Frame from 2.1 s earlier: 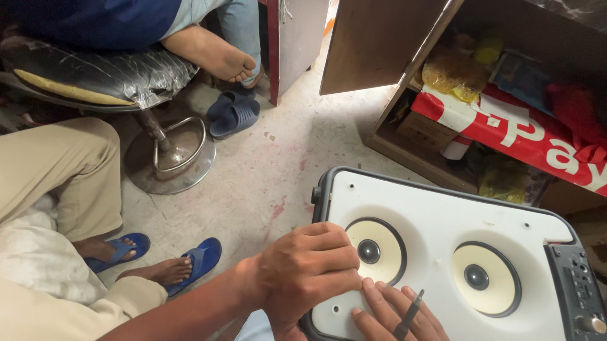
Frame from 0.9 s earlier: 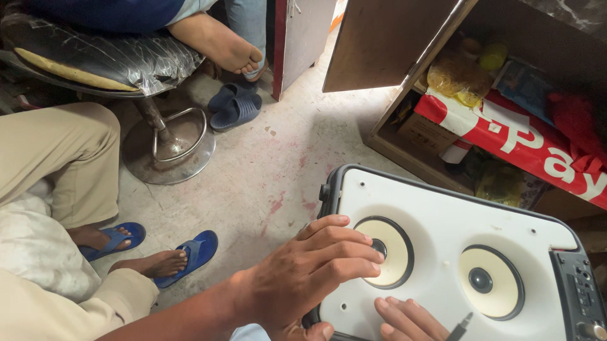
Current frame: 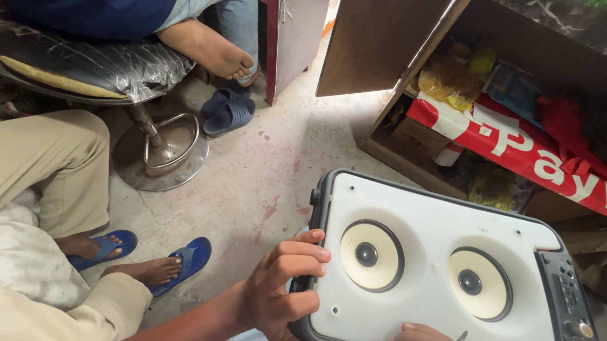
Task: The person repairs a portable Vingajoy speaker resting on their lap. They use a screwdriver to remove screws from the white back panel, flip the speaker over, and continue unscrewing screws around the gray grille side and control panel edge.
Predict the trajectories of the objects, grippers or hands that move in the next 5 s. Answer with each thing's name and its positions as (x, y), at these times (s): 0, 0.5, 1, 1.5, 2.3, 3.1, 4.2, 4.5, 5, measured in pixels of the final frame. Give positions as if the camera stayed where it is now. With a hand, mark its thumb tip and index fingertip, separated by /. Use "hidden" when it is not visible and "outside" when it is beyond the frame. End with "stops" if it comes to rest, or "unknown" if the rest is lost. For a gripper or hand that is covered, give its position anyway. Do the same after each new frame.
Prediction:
thin black screwdriver: (462, 336) (451, 332) (436, 327) (428, 325) (436, 329) (418, 317) (401, 334) (395, 339) outside
left hand: outside/(311, 301) (322, 336)/(310, 294) (332, 267)/(316, 230) (351, 242)/(334, 243) (355, 272)/(340, 237) (346, 270)/(326, 230) outside/(346, 277) outside/(346, 279) outside/(349, 280)
right hand: (392, 335)/(388, 325) (388, 335)/(386, 326) (380, 334)/(379, 326) (374, 335)/(374, 328) (368, 337)/(369, 330) (367, 333)/(370, 327) (344, 330)/(348, 312) (341, 331)/(345, 312) (347, 327)/(347, 312)

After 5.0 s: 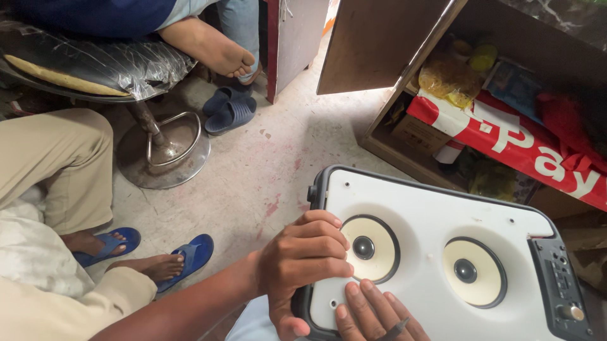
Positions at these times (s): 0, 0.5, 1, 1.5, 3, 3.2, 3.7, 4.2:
white speaker panel: (430, 257) (430, 258) (433, 251) (435, 253) (436, 248) (439, 248) (443, 240) (441, 240)
thin black screwdriver: (394, 332) (409, 303) (391, 276) (393, 281) (406, 277) (415, 278) (435, 272) (430, 273)
left hand: (303, 337)/(345, 270) (318, 311)/(334, 229) (326, 307)/(308, 237) (329, 312)/(307, 242) (331, 313)/(310, 246) (335, 313)/(309, 246) (332, 318)/(307, 239) (355, 190)/(351, 174)
right hand: (345, 317)/(344, 303) (340, 324)/(357, 315) (348, 324)/(370, 273) (353, 326)/(366, 280) (365, 325)/(376, 257) (372, 323)/(384, 258) (388, 320)/(396, 255) (384, 320)/(395, 259)

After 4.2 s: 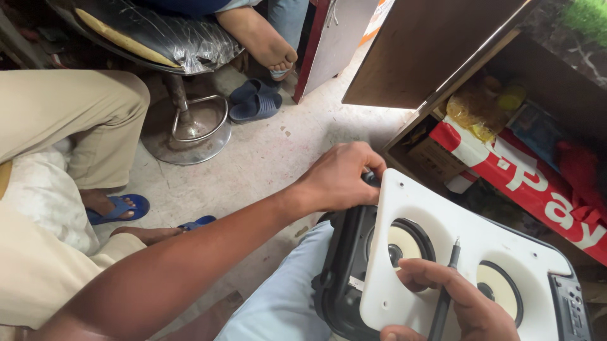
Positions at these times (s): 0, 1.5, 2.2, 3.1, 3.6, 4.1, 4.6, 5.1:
white speaker panel: (463, 260) (452, 270) (450, 274) stops
thin black screwdriver: (445, 292) (415, 297) (413, 307) (411, 307) (409, 302) (405, 301) (401, 302) (390, 298)
left hand: (386, 196)/(382, 180) (390, 181)/(386, 188) (389, 190)/(383, 181) (388, 192)/(377, 180) (378, 240)/(348, 162) (354, 300)/(347, 207) (357, 287)/(336, 216) (356, 284)/(340, 213)
right hand: (391, 328)/(410, 272) (360, 332)/(380, 278) (364, 325)/(375, 300) (366, 329)/(375, 307) (362, 323)/(378, 300) (360, 329)/(369, 294) (358, 328)/(365, 295) (359, 329)/(373, 297)

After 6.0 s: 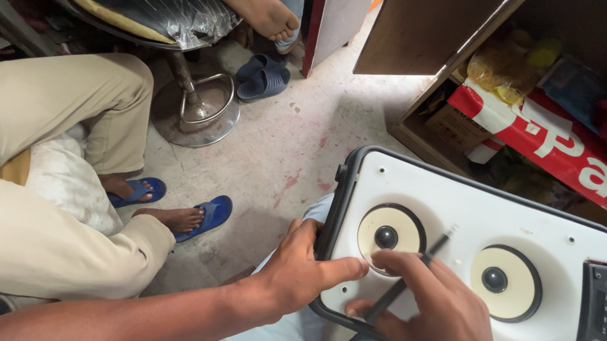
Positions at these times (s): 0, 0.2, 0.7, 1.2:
black portable speaker: (461, 264) (460, 262) (463, 259) (443, 270)
white speaker panel: (458, 260) (458, 259) (454, 252) (434, 255)
thin black screwdriver: (403, 282) (414, 310) (413, 318) (380, 316)
left hand: (362, 263)/(349, 236) (365, 262)/(363, 242) (372, 248)/(332, 166) (395, 230)/(394, 156)
right hand: (353, 306)/(380, 263) (335, 320)/(364, 299) (338, 309)/(359, 302) (322, 327)/(343, 321)

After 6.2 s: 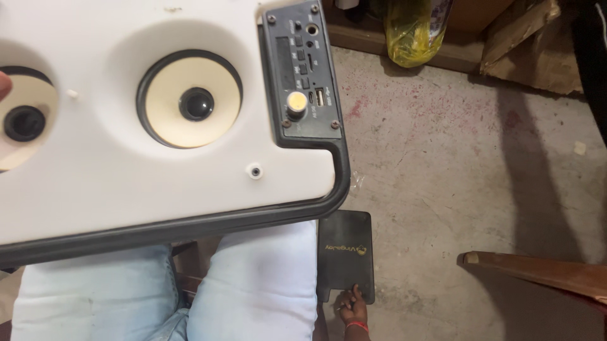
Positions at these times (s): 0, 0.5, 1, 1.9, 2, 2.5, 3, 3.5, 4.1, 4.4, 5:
black portable speaker: hidden (137, 122) (162, 124) (213, 96) (202, 98) (146, 88) (138, 83) (128, 80) (131, 82) (124, 84) (138, 102)
white speaker panel: hidden (122, 114) (150, 117) (179, 86) (175, 87) hidden hidden hidden hidden hidden hidden
gray Vingajoy mesh grille: (345, 256) (370, 245) (501, 185) (374, 76) (330, 77) (296, 93) (311, 99) (318, 100) (321, 102) (320, 101) (247, 110)
right hand: (358, 265)/(358, 274) (393, 245)/(391, 257) (539, 198)/(545, 212) (574, 37)/(571, 10) (506, 34)/(492, 9) outside/(409, 5) (431, 7)/outside (448, 10)/(432, 12) (448, 10)/(443, 22) (446, 6)/(439, 36) (442, 9)/(417, 27)

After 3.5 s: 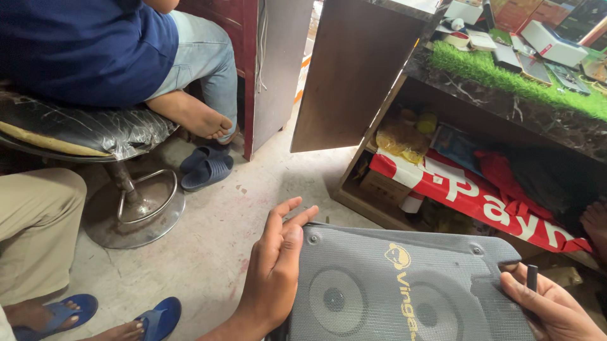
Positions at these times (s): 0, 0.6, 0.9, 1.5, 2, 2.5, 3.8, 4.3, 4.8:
black portable speaker: (398, 305) (402, 307) (399, 308) (399, 317) (392, 324) (383, 321) stops
thin black screwdriver: (532, 279) (527, 278) (526, 279) (531, 283) (600, 319) outside outside outside outside
gray Vingajoy mesh grille: (403, 296) (405, 297) (405, 297) (401, 312) (385, 319) (378, 318) (381, 320) (383, 320) (386, 321)
left hand: (291, 226)/(299, 200) (301, 232)/(307, 209) (302, 236)/(310, 213) (324, 267)/(325, 235) (312, 269)/(318, 236) (314, 269)/(317, 233) (323, 288)/(318, 236) stops
right hand: (513, 280)/(500, 274) (513, 280)/(506, 282) (513, 279)/(505, 291) (520, 290)/(496, 286) (559, 329)/(548, 312) outside outside outside outside

